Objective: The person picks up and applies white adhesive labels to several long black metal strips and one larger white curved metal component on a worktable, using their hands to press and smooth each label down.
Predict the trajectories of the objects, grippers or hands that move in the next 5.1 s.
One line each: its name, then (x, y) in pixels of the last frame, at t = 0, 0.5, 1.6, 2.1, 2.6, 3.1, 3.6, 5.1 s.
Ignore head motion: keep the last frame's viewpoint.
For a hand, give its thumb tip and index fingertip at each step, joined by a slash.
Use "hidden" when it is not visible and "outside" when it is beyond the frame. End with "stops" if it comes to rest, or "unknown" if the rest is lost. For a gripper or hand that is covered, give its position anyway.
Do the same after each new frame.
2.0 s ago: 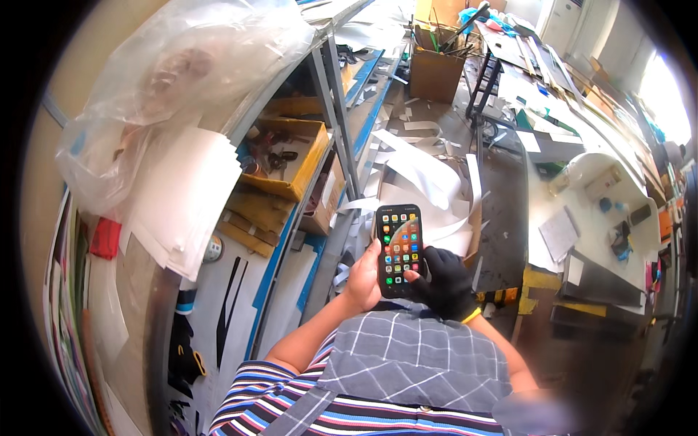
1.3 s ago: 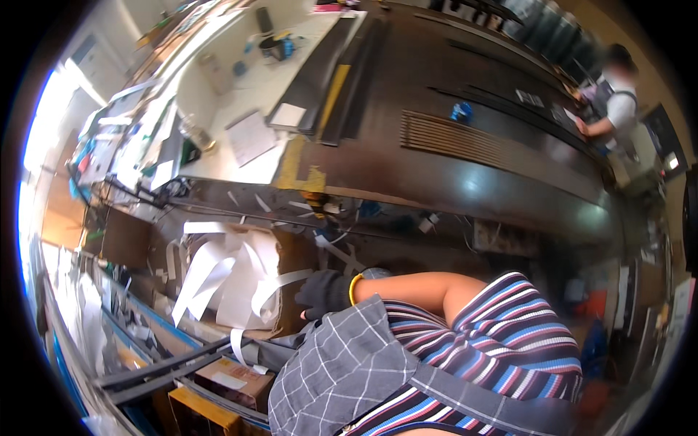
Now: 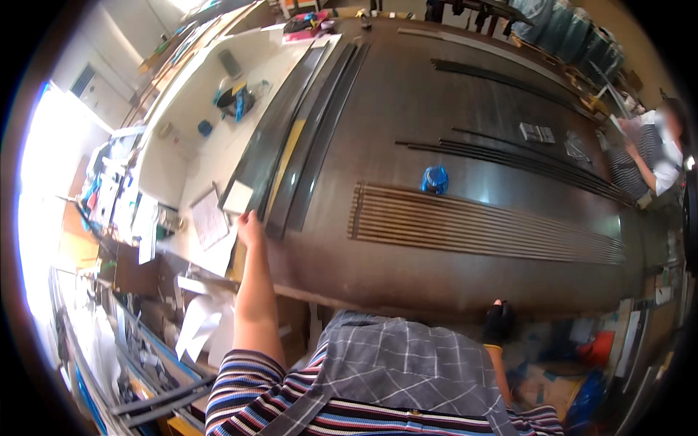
stack of long wide black strips: (276, 118) (279, 129) (281, 138) (286, 127) (288, 107) (275, 69) outside (446, 300)
white square label: (238, 197) (246, 193) (243, 191) (242, 183) (223, 148) (231, 60) hidden (348, 286)
left hand: (252, 210)/(248, 213) (241, 200)/(244, 197) (226, 198)/(243, 202) (234, 186)/(245, 184) (228, 152)/(229, 148) (220, 62)/(222, 60) (184, 2)/outside (327, 274)/(332, 267)
right hand: (499, 299)/(495, 306) (497, 298)/(493, 303) (495, 297)/(494, 302) (495, 297)/(497, 301) (492, 299)/(494, 303) (492, 300)/(492, 306) (451, 208)/(454, 215) (504, 333)/(500, 326)

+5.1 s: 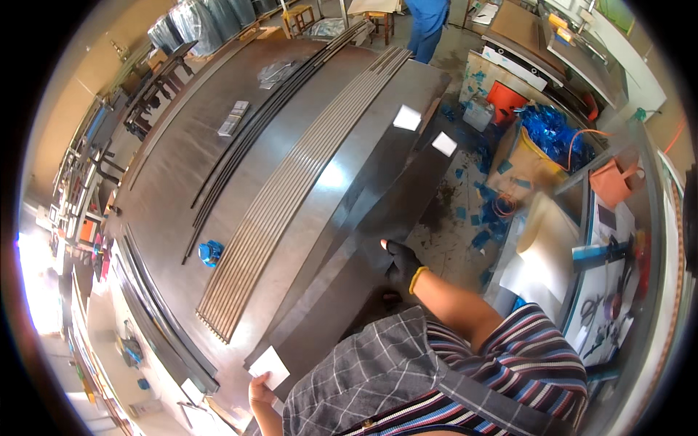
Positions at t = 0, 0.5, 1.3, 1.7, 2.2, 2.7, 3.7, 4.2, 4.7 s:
stack of long wide black strips: (354, 267) (360, 230) (345, 245) (339, 254) (338, 248) stops
small thin blade: hidden hidden hidden hidden hidden (214, 400) (288, 317) (288, 317) (280, 312)
white square label: (269, 367) (261, 355) (260, 354) (245, 363) stops
left hand: (266, 374)/(265, 365) (259, 366)/(258, 363) (279, 351)/(253, 359) (249, 391)/(240, 394) (231, 400)/(222, 397) (226, 401)/(223, 400) (282, 344)/(270, 331) (290, 337)/(276, 325) (285, 346)/(272, 334)
right hand: (383, 238)/(374, 239) (371, 231)/(374, 240) (384, 214)/(391, 221) (351, 246)/(348, 221) (332, 260)/(327, 232) (313, 273)/(315, 241) (290, 317)/(293, 316) (289, 315)/(294, 314) (282, 311)/(286, 307)

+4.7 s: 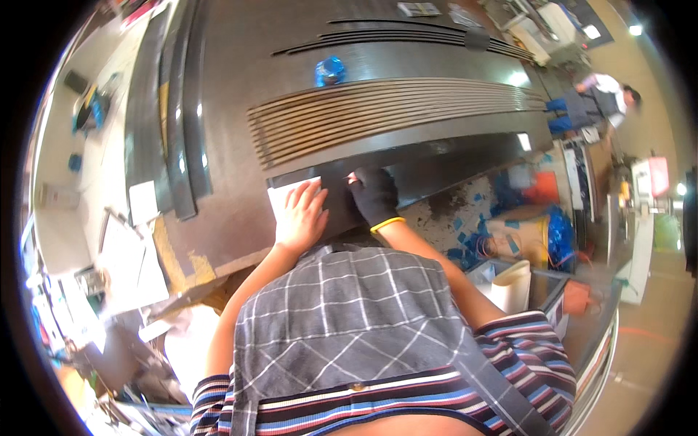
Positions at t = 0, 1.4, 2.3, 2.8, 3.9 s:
stack of long wide black strips: (420, 172) (420, 172) (420, 172) (420, 172) (404, 175)
small thin blade: (349, 178) (319, 182) (341, 172) (397, 147) (334, 183)
white square label: (292, 198) (292, 198) (302, 202) (305, 201) (153, 272)
left hand: (325, 213)/(325, 192) (319, 208)/(320, 193) (310, 186)/(313, 179) (307, 194)/(307, 191) (271, 220)/(274, 208)
right hand: (354, 178)/(358, 178) (328, 179)/(331, 176) (345, 173)/(347, 170) (401, 145)/(404, 144) (340, 184)/(341, 178)

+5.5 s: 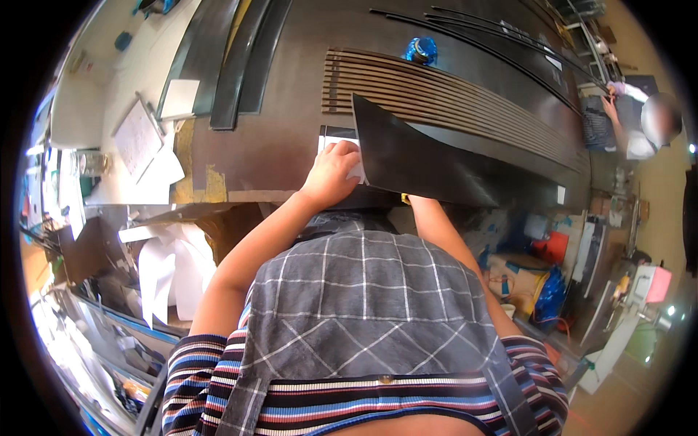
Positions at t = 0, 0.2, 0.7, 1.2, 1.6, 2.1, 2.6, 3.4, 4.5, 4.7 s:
stack of long wide black strips: (453, 171) (460, 172) (480, 172) hidden hidden hidden hidden (454, 166) (465, 175) (459, 172)
white square label: (341, 156) (341, 156) (347, 162) (300, 200) (187, 166) (188, 179) stops
left hand: (354, 172)/(363, 156) (350, 171)/(360, 151) (369, 145)/(373, 143) (274, 214)/(269, 214) (197, 154)/(175, 143) (335, 137)/(338, 124) (339, 132)/(343, 110) (334, 138)/(346, 136) (367, 102)/(393, 100) (358, 140)/(369, 128)
right hand: (384, 144)/(389, 140) (385, 148)/(389, 143) (408, 139)/(408, 135) unknown

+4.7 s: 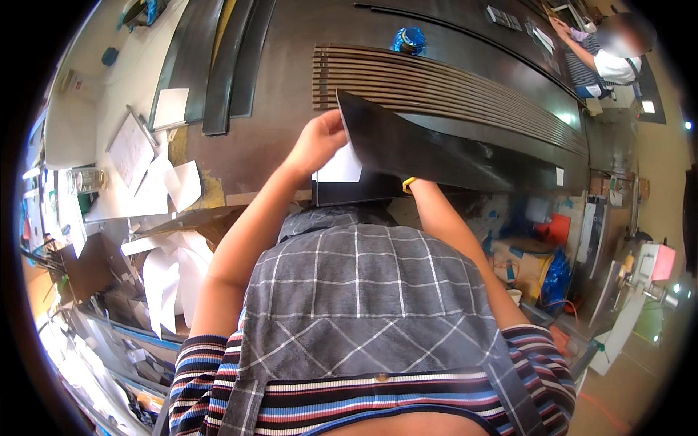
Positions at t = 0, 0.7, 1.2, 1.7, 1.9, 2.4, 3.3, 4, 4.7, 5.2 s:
stack of long wide black strips: (453, 159) (474, 162) (463, 159) (457, 157) (455, 155) (463, 156) (483, 164) (479, 166) (462, 161) (452, 157)
white square label: (339, 166) (343, 162) (202, 157) (195, 151) stops
white square label: hidden hidden hidden hidden hidden hidden (339, 164) (339, 164) (339, 164) (270, 184)
left hand: (349, 135)/(359, 122) (356, 148)/(358, 146) (175, 167)/(163, 155) (310, 136)/(312, 121) (293, 133)/(300, 117) (324, 136)/(318, 130) (395, 94)/(418, 82) (389, 102)/(400, 82) (366, 130)/(381, 107) (243, 181)/(244, 172)
right hand: (376, 133)/(382, 124) (393, 130)/(393, 125) (411, 122)/(408, 119) (415, 127)/(411, 123) (415, 126)/(412, 123) (403, 129)/(399, 126) (380, 142)/(386, 141) (374, 137)/(382, 136) (363, 145)/(369, 133) (396, 136)/(401, 127)

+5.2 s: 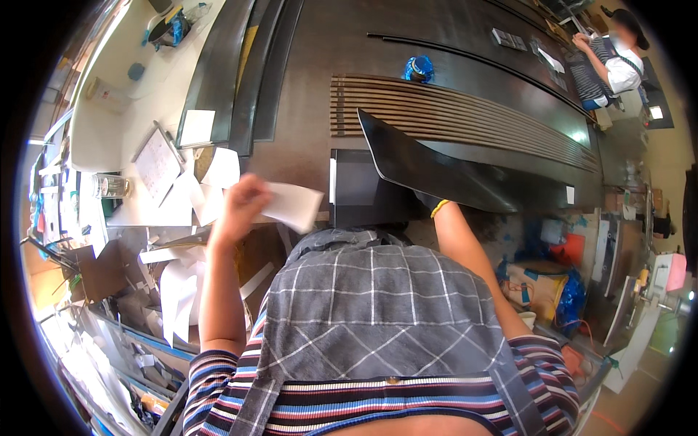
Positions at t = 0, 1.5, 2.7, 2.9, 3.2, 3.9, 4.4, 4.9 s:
stack of long wide black strips: (464, 181) (480, 182) hidden hidden hidden hidden hidden (475, 195)
white square label: (290, 205) (239, 178) stops
white square label: hidden (358, 192) (360, 196) (351, 194) (353, 196) (217, 173) stops
left hand: (265, 201)/(267, 193) (387, 121)/(420, 126) (362, 174)/(375, 158) (349, 177)/(351, 166) (358, 171)/(362, 157) (232, 167)/(229, 154) (322, 182)/(306, 148) (335, 162)/(327, 149)
right hand: (410, 162)/(415, 153) (429, 231)/(428, 230) unknown

